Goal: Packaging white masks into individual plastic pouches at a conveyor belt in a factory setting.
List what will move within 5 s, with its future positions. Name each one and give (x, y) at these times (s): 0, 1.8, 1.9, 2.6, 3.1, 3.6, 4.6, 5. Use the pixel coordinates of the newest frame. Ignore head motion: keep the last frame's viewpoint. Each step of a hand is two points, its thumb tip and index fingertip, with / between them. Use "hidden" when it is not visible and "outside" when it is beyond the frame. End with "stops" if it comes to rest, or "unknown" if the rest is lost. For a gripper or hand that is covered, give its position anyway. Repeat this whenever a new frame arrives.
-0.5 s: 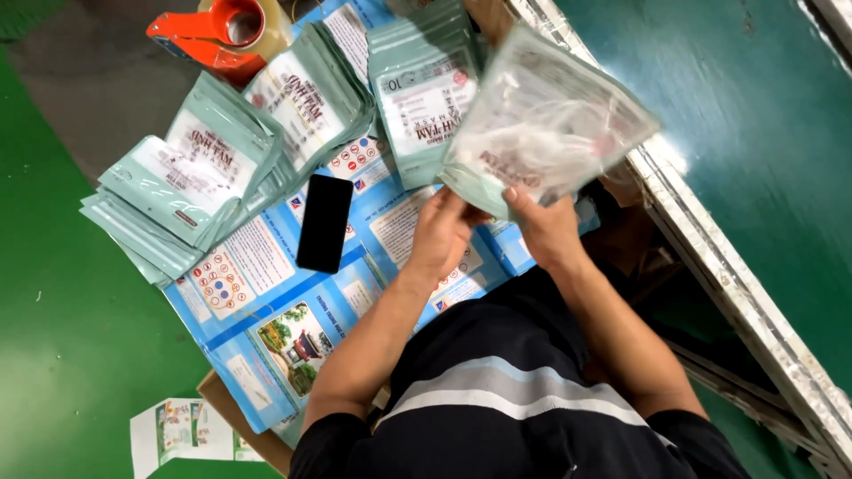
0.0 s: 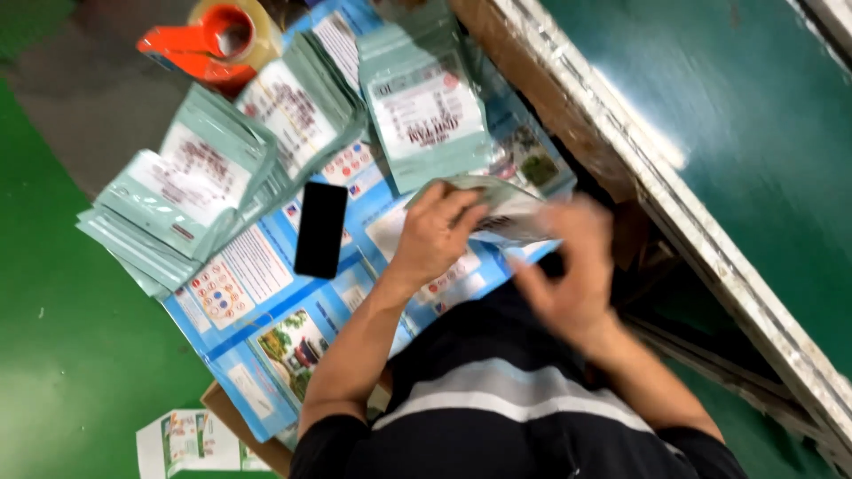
filled plastic mask pouch: (495, 210) outside outside outside outside hidden hidden hidden
stack of white masks: hidden outside outside (724, 96) (714, 93) (761, 93) (730, 96) (761, 86)
left hand: (481, 206)/(476, 193) outside (664, 5)/outside (650, 148)/(717, 46) (651, 135)/(708, 72) (706, 110)/(750, 80) (678, 132)/(732, 43) (702, 110)/(707, 53)

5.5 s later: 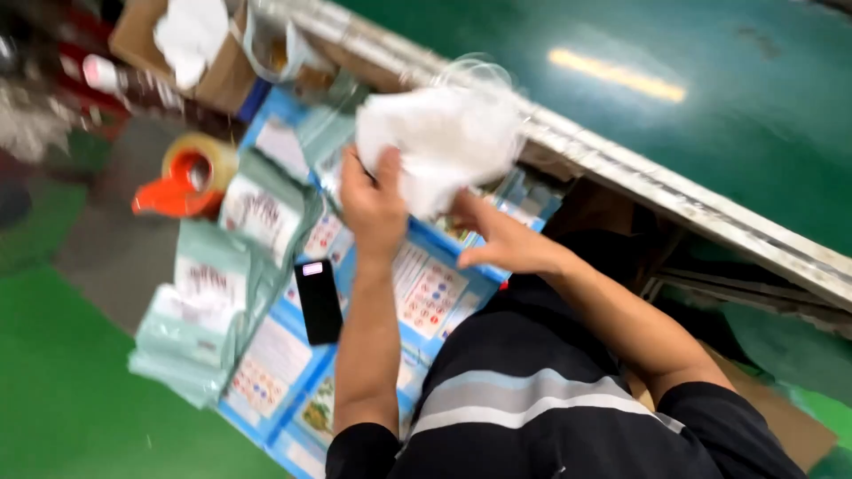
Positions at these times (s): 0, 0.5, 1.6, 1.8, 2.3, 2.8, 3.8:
stack of white masks: (439, 141) (445, 265) (409, 235) (415, 244) (427, 243) (479, 168) hidden
green printed plastic pouch: (333, 146) (333, 146) (324, 200) (332, 202) (348, 192) (426, 144) (619, 278)
left hand: (396, 148)/(390, 146) (454, 291)/(409, 240) (396, 246)/(408, 237) (405, 254)/(409, 244) (412, 255)/(405, 243) (420, 224)/(433, 218) (513, 258)/(530, 241)
right hand: (457, 263)/(439, 198) (454, 271)/(436, 224) (420, 237)/(408, 228) (414, 190)/(418, 188) (432, 230)/(427, 202) (461, 212)/(461, 185) (538, 264)/(542, 249)

